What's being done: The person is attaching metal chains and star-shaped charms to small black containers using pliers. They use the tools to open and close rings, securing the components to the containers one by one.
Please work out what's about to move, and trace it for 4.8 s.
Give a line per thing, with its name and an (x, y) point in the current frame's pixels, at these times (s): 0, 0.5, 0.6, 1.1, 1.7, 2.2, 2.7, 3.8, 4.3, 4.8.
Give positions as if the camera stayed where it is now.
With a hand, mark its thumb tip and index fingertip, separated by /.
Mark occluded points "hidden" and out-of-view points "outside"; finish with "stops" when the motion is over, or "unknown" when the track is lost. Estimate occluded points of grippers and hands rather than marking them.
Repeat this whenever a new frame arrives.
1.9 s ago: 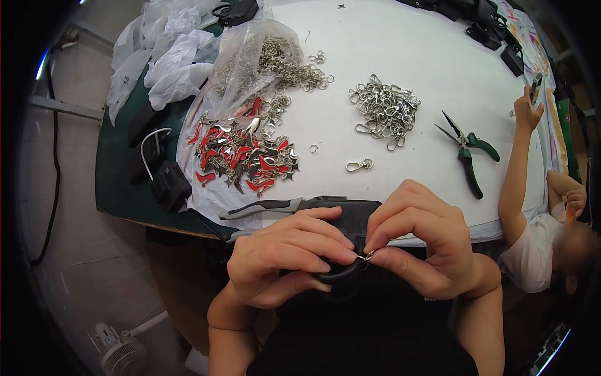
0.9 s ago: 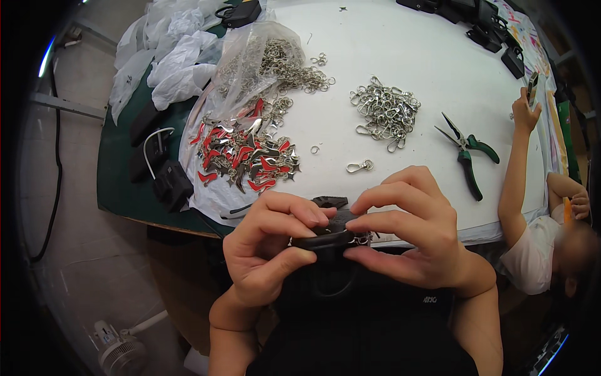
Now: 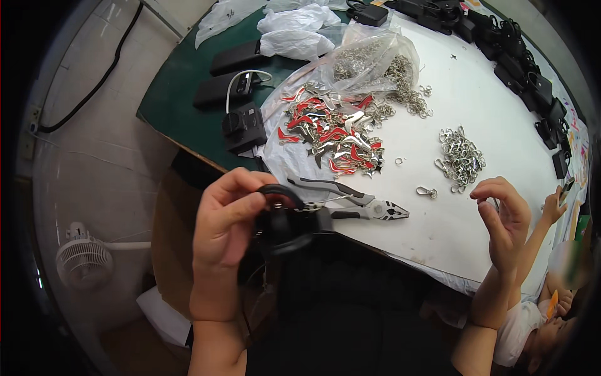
black mini handbag: hidden hidden hidden hidden hidden hidden hidden (432, 192) (415, 209) (408, 208)
silver swivel clasp: (426, 192) (426, 192) (426, 192) (427, 193) (417, 183) (441, 178) (456, 182) (480, 199) (461, 177) (442, 159)
small silver jump ring: (399, 161) (399, 161) (399, 161) (461, 174) (469, 172) (454, 179) (472, 180) (492, 198) hidden hidden
left hand: (257, 199)/(257, 196) (199, 208)/(194, 195) (250, 204)/(246, 184) (422, 199)/(425, 186) (417, 188)/(423, 183) (433, 177)/(434, 172) (445, 177)/(448, 165) (448, 198)/(454, 145) (423, 237)/(439, 162) (414, 240)/(418, 181)
right hand: (477, 205)/(477, 192) (424, 183)/(425, 176) (405, 167)/(405, 160) (458, 174)/(458, 176) (464, 178)/(458, 175) (450, 185)/(443, 180) (463, 189)/(464, 183) (481, 206)/(483, 200) (451, 222)/(457, 212) (438, 209)/(449, 204)

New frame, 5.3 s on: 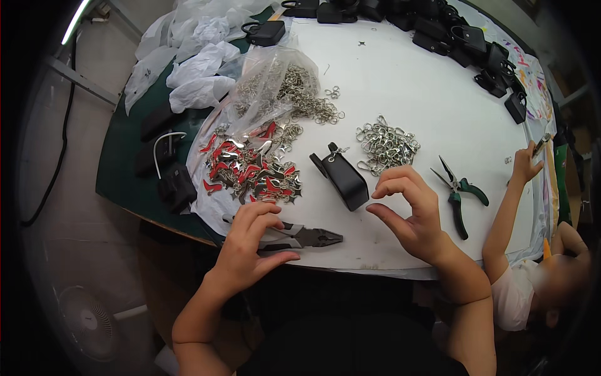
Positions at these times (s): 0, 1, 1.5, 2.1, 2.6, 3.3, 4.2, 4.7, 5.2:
black mini handbag: (344, 179) (362, 202) (327, 217) (318, 201) (305, 190) (358, 180) (326, 150) (318, 207) (321, 210)
silver swivel clasp: (334, 153) (362, 196) hidden hidden hidden hidden (358, 200) (365, 204) (371, 208)
left hand: (292, 255)/(278, 224) (341, 204)/(334, 187) (323, 234)/(335, 227) (333, 170)/(334, 170) (328, 165)/(323, 165) (344, 132)/(357, 173) (310, 119)/(329, 144) (297, 239)/(314, 189) (319, 233)/(309, 211)
right hand: (369, 208)/(378, 196) (371, 218)/(352, 182) (359, 228)/(352, 209) (367, 190)/(360, 184) (385, 173)/(378, 172) (365, 202)/(372, 162) (384, 187)/(391, 134) (343, 213)/(346, 204) (369, 197)/(364, 198)

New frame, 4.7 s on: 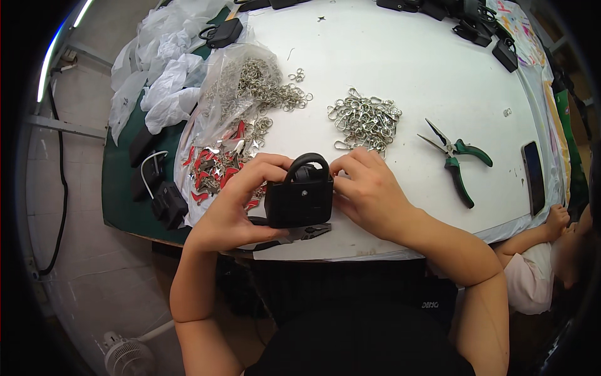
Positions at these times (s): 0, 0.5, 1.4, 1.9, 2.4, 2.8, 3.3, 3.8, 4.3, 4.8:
black mini handbag: (300, 199) (303, 201) (311, 207) (316, 210) (316, 210) (316, 210) (316, 210) (316, 210) (309, 226) (307, 247)
silver swivel clasp: (345, 189) (353, 192) (346, 189) (344, 185) (341, 188) (345, 184) (351, 186) (357, 199) (362, 212) (368, 225)
small silver jump ring: hidden hidden hidden hidden hidden hidden hidden (355, 179) (341, 220) (342, 244)
left hand: (285, 235)/(290, 181) (307, 226)/(290, 205) (332, 198)/(330, 183) (327, 197)/(328, 185) (318, 188)/(322, 181) (328, 180)/(332, 174) (333, 188)/(340, 179) (326, 221)/(304, 151) (299, 222)/(292, 161) (298, 243)/(309, 181)
right hand: (333, 199)/(334, 189) (350, 180)/(346, 181) (353, 184)/(346, 187) (349, 179)/(344, 185) (344, 186)/(340, 189) (354, 184)/(346, 184) (354, 190)/(354, 184) (357, 183)/(363, 176) (346, 217)/(348, 213) (347, 245)/(349, 235)

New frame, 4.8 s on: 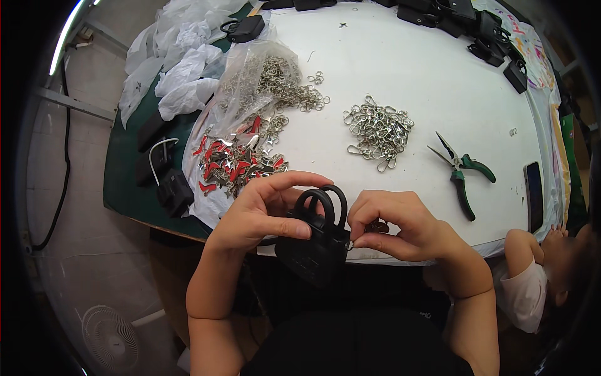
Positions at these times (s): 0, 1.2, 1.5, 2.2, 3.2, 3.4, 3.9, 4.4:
black mini handbag: (315, 244) (314, 222) (316, 215) (353, 226) (348, 237) (344, 226) (331, 237) (329, 233)
grey-handled combination pliers: (267, 243) hidden hidden (264, 219) (283, 236) (275, 228) (265, 234) (264, 243)
green needle-nose pliers: (460, 169) (460, 169) (460, 169) (460, 169) (460, 169) (460, 169) (423, 246) (407, 256)
silver swivel clasp: (377, 227) hidden hidden hidden (378, 222) (375, 214) (364, 228) (370, 232)
small silver jump ring: (350, 244) (348, 233) (355, 228) (371, 232) (353, 238) (347, 232) (337, 243) (338, 251)
left hand: (309, 239)/(322, 181) (317, 228)/(309, 172) (320, 240)/(293, 183) (263, 240)/(245, 231) (255, 255)/(239, 240) (251, 244)/(235, 226) (240, 245)/(245, 206) (236, 254)/(239, 210)
right hand: (355, 245)/(358, 235) (345, 242)/(347, 225) (357, 228)/(362, 221) (372, 232)/(376, 228) (391, 225)/(412, 182) (463, 190)/(489, 149) (423, 255)/(441, 208) (403, 279)/(422, 232)

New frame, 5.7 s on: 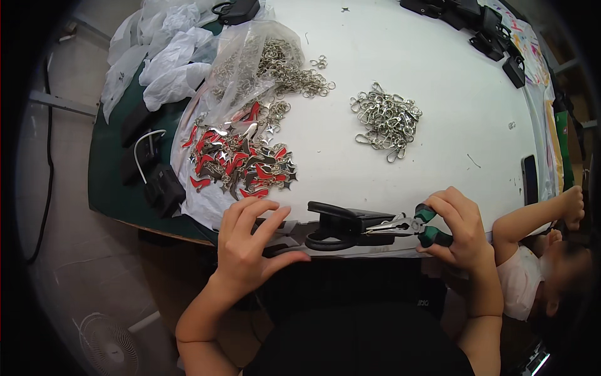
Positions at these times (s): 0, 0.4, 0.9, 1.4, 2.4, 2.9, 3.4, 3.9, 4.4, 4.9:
black mini handbag: (347, 226) (351, 197) (353, 187) (353, 187) (353, 187) (353, 187) (356, 188) (362, 234) (384, 246) (381, 234)
green needle-nose pliers: (419, 226) (462, 161) (470, 157) stops
small silver jump ring: hidden hidden hidden (330, 100) (297, 145) (293, 158) (345, 171) (375, 257) (394, 219) (393, 206)
metal charm with chain: hidden hidden hidden hidden (272, 141) (275, 157) (357, 155) hidden hidden hidden
left hand: (302, 253)/(282, 213) (339, 211)/(340, 177) (293, 182)/(285, 150) (259, 179)/(255, 161) (263, 146)/(256, 139) (264, 164)/(253, 151) (375, 235)/(353, 208) (364, 201)/(357, 189) (384, 229)/(389, 208) (381, 213)/(385, 197)
right hand: (413, 248)/(426, 204) (450, 182)/(467, 152) (350, 112)/(351, 102) (335, 102)/(337, 104) (306, 144)/(302, 139) (301, 165)/(300, 155) (352, 174)/(357, 164) (380, 262)/(379, 253) (398, 224)/(402, 218) (396, 214)/(396, 198)

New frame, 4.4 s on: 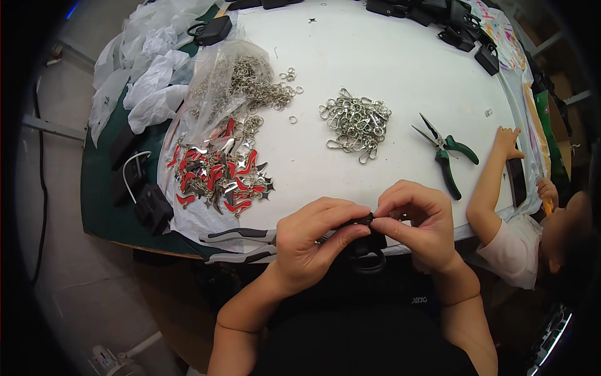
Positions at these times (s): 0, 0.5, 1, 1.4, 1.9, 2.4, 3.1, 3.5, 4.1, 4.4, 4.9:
black mini handbag: (364, 244) (361, 234) (364, 238) (367, 238) (362, 216) (344, 196) (351, 204) (349, 205) (360, 216) (360, 216) (354, 224)
grey-handled combination pliers: (249, 245) (249, 245) (249, 245) (249, 245) (249, 245) (249, 245) (249, 245) (249, 245) (263, 245) (293, 257) (296, 263)
small silver jump ring: (371, 217) (369, 205) (371, 213) (371, 213) (371, 214) (375, 226) (376, 223) (376, 222) (367, 251) (365, 252) (367, 262)
left hand: (362, 228)/(364, 207) (358, 213)/(359, 197) (359, 222)/(367, 206) (362, 230)/(372, 214) (360, 222)/(361, 206) (361, 229)/(365, 230) (361, 227)/(365, 226) (368, 242)/(363, 234) (264, 259)/(244, 252) (275, 274)/(257, 262) (276, 285)/(255, 266)
right hand: (375, 222)/(378, 216) (373, 213)/(371, 197) (371, 219)/(371, 205) (371, 226)/(377, 212) (373, 224)/(375, 210) (382, 226)/(389, 220) (379, 227)/(388, 223) (373, 227)/(384, 219) (371, 253)/(378, 241) (368, 256)/(377, 244) (368, 269)/(377, 255)

